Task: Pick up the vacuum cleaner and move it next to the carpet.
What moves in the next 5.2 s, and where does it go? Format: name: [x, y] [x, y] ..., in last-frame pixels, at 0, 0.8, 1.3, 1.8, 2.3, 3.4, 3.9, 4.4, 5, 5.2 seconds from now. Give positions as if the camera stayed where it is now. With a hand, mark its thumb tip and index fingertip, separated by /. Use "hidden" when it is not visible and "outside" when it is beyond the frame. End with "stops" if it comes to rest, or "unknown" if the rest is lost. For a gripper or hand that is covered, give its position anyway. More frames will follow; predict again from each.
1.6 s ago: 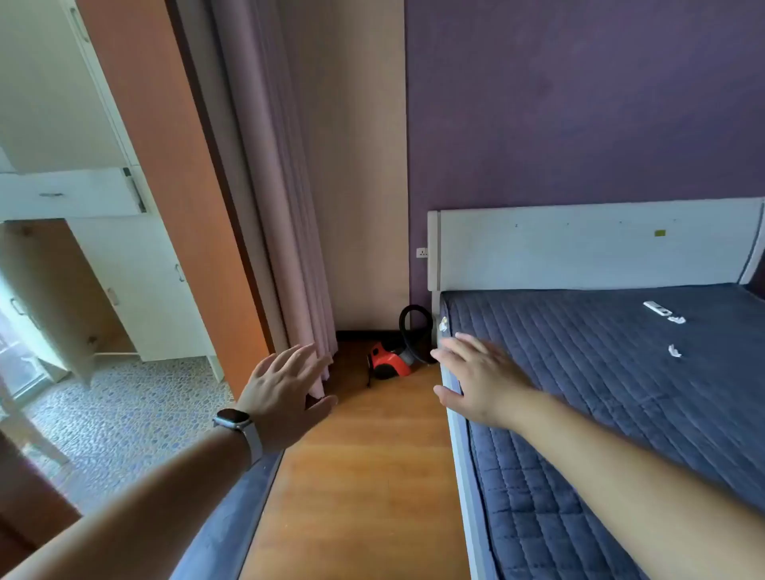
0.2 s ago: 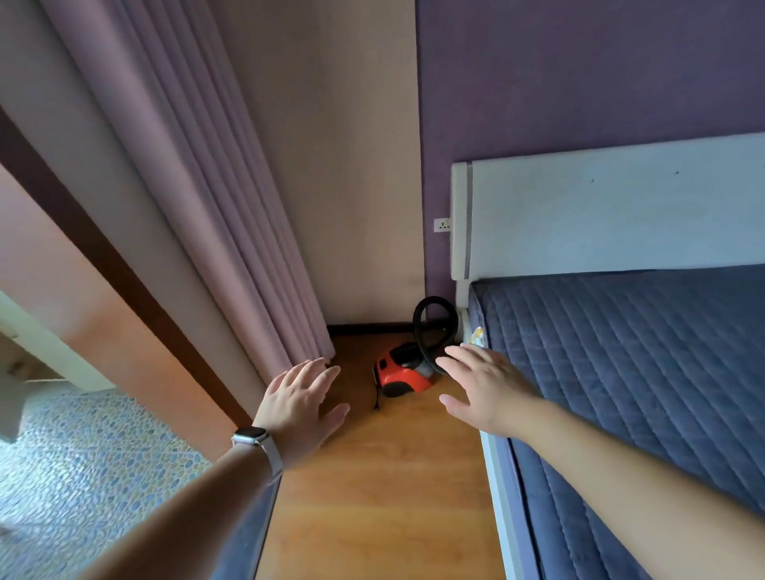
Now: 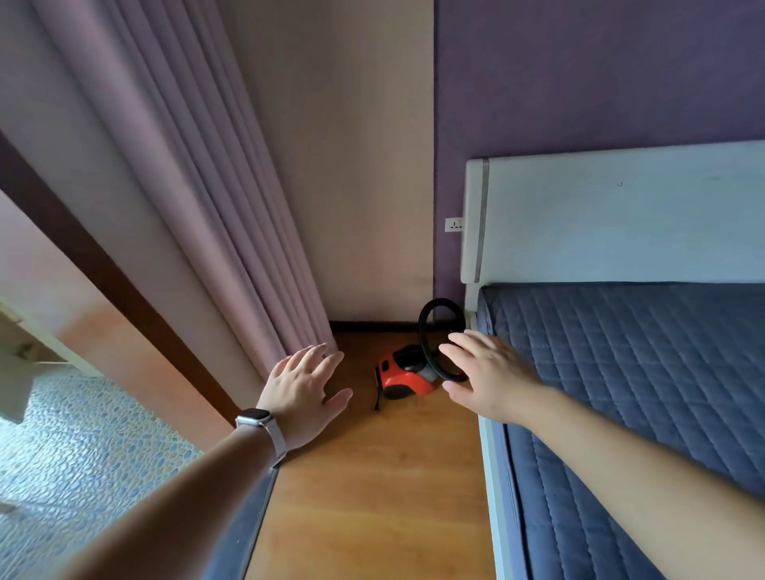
red vacuum cleaner with black hose: [406, 373] [406, 373] [406, 373] [406, 373] [406, 373] [397, 355] [363, 305] [338, 306] [321, 328] [301, 356]
left hand: [350, 385]/[341, 345] [348, 289]/[346, 272] [362, 281]/[360, 272] [392, 333]/[389, 326] [412, 356]/[410, 348] [411, 317]/[399, 320] [376, 256]/[365, 260] [345, 242]/[332, 247] [316, 256]/[298, 267] [289, 277]/[273, 293]
right hand: [445, 378]/[442, 342] [400, 287]/[403, 273] [397, 285]/[406, 285] [419, 339]/[422, 333] [427, 362]/[432, 357] [416, 313]/[421, 312] [389, 251]/[398, 256] [357, 242]/[364, 240] [323, 247]/[325, 246] [293, 264]/[291, 263]

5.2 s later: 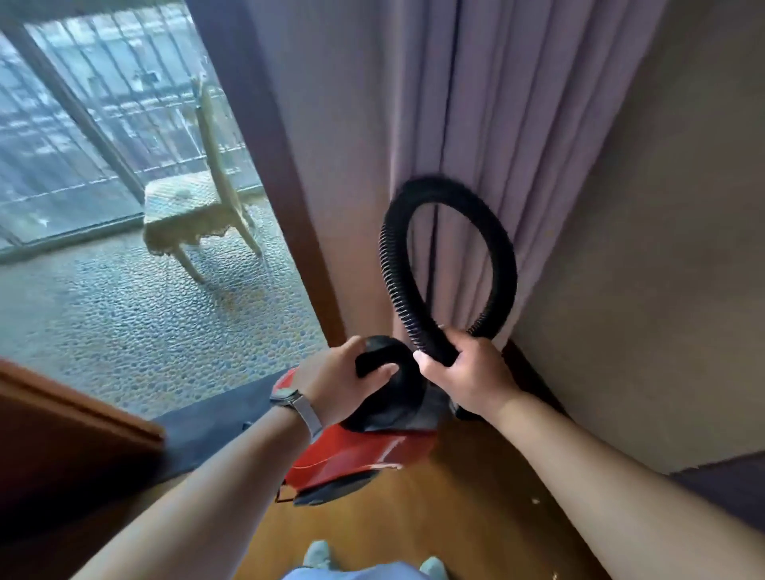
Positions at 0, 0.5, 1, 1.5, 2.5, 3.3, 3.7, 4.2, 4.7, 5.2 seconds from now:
red vacuum cleaner with black hose: [361, 423] [143, 491] outside outside outside hidden hidden hidden hidden hidden
left hand: [393, 366]/[363, 362] [129, 414]/[120, 410] outside outside outside unknown
right hand: [418, 355]/[426, 343] [144, 410]/[163, 392] outside outside outside unknown

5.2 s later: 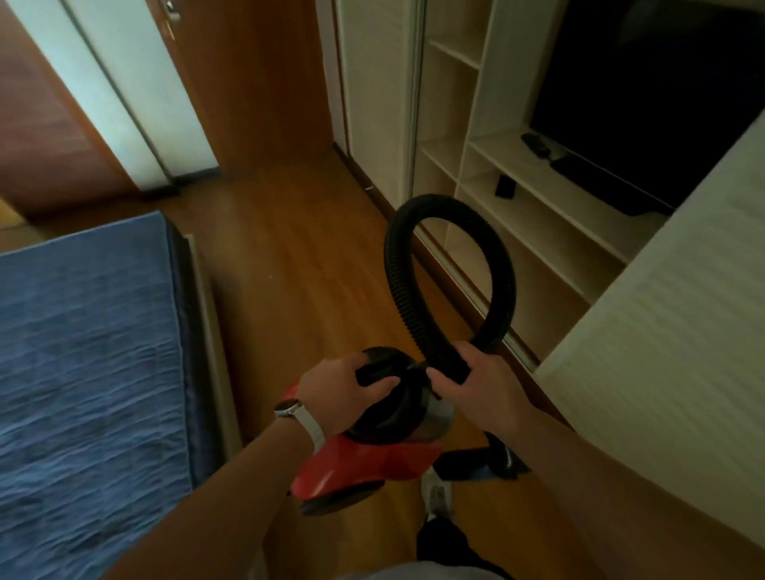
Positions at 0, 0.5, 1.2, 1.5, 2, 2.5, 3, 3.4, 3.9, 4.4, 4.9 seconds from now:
red vacuum cleaner with black hose: [368, 431] [365, 289] [245, 200] [211, 178] [189, 138] [178, 110] [153, 92] [131, 76] [111, 62] [70, 63] outside
black power plug with cord: hidden hidden hidden hidden [189, 165] [168, 133] [151, 108] hidden hidden hidden hidden
left hand: [396, 375]/[377, 362] [374, 245]/[356, 238] [256, 166]/[249, 168] [219, 146]/[213, 147] [195, 114]/[187, 119] [173, 82]/[167, 89] [152, 74]/[148, 80] [129, 59]/[125, 65] [104, 50]/[99, 58] [54, 50]/[51, 60] outside
right hand: [429, 370]/[437, 367] [401, 236]/[408, 241] [275, 160]/[283, 162] [241, 142]/[245, 142] [208, 101]/[216, 107] [193, 81]/[199, 83] [163, 65]/[167, 68] [142, 51]/[150, 56] [111, 40]/[116, 46] [63, 43]/[64, 47] outside

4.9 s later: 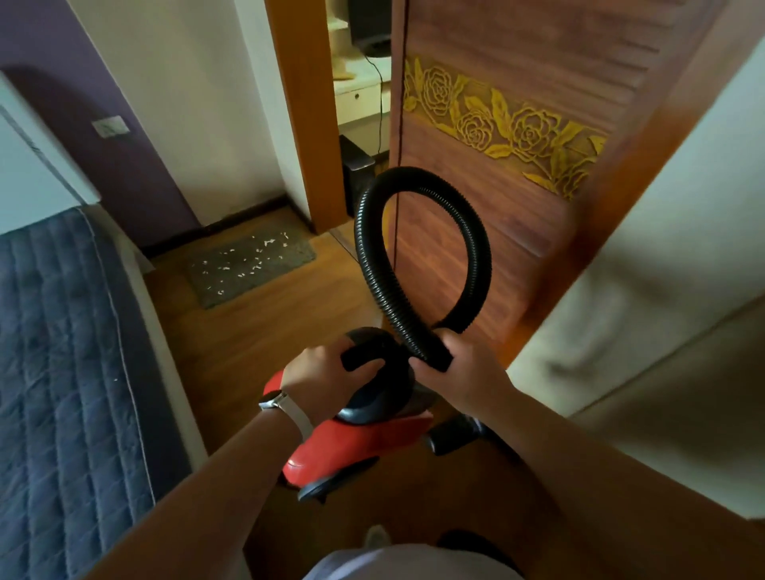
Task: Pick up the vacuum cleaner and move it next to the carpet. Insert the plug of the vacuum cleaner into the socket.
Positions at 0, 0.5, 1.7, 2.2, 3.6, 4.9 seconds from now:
red vacuum cleaner with black hose: [350, 413] [328, 295] [223, 194] [196, 177] [236, 266] [234, 284]
left hand: [379, 357]/[359, 347] [338, 251]/[323, 254] [224, 168]/[214, 178] [200, 154]/[192, 165] [240, 253]/[236, 258] [239, 277]/[235, 276]
right hand: [412, 360]/[425, 355] [367, 239]/[372, 242] [241, 155]/[245, 154] [221, 145]/[225, 147] [248, 245]/[255, 242] [242, 267]/[230, 258]

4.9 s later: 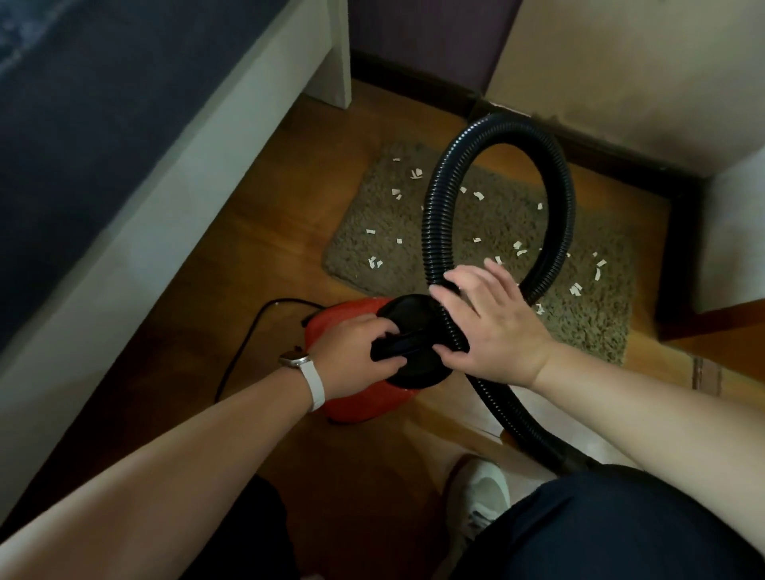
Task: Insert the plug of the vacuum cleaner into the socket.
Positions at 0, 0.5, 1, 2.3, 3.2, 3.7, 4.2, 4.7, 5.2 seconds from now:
red vacuum cleaner with black hose: [373, 356] [355, 361] [357, 360] [354, 313] [354, 280] [344, 315] [315, 352] [284, 379] [325, 380]
left hand: [402, 356]/[399, 333] [326, 351]/[319, 331] [303, 351]/[296, 333] [251, 295]/[273, 316] [234, 347]/[209, 363] [160, 266]/[167, 286] [164, 290]/[163, 299] [150, 301]/[147, 310] [208, 315]/[202, 326]
right hand: [438, 344]/[438, 285] [373, 358]/[367, 338] [368, 367]/[381, 354] [396, 305]/[414, 299] [384, 269]/[403, 266] [362, 306]/[386, 296] [312, 350]/[337, 333] [292, 378]/[307, 363] [323, 381]/[346, 364]

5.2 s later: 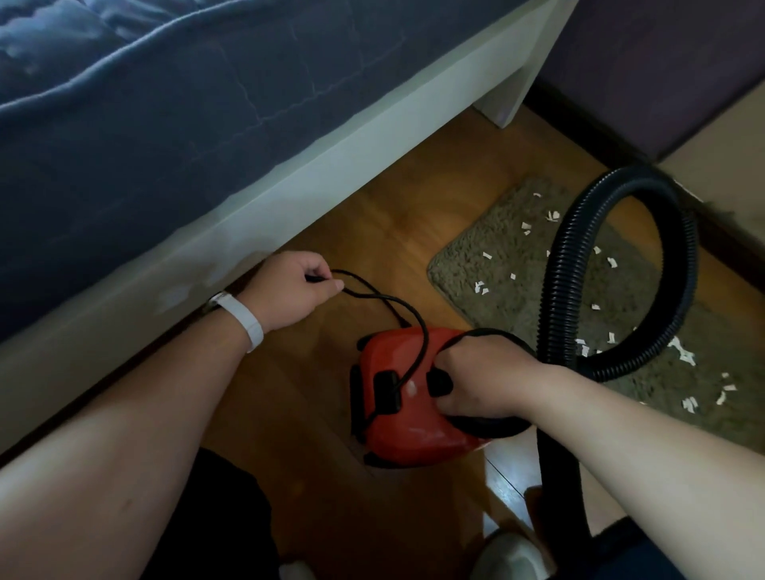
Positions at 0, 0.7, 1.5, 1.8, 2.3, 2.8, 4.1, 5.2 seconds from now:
red vacuum cleaner with black hose: [430, 395] [462, 390] [453, 388] [458, 387] [386, 330] [357, 320] hidden hidden
black power plug with cord: hidden [404, 326] [386, 328] [394, 282] [309, 204] [284, 210] hidden hidden
left hand: [342, 280]/[332, 289] [388, 332]/[386, 333] [375, 320]/[387, 312] [382, 283]/[373, 283] [305, 213]/[289, 230] [276, 223]/[262, 240] unknown
right hand: [431, 396]/[456, 386] [461, 388]/[489, 388] [456, 398]/[475, 386] [456, 391]/[485, 385] [390, 335]/[410, 330] [358, 317]/[378, 310] unknown

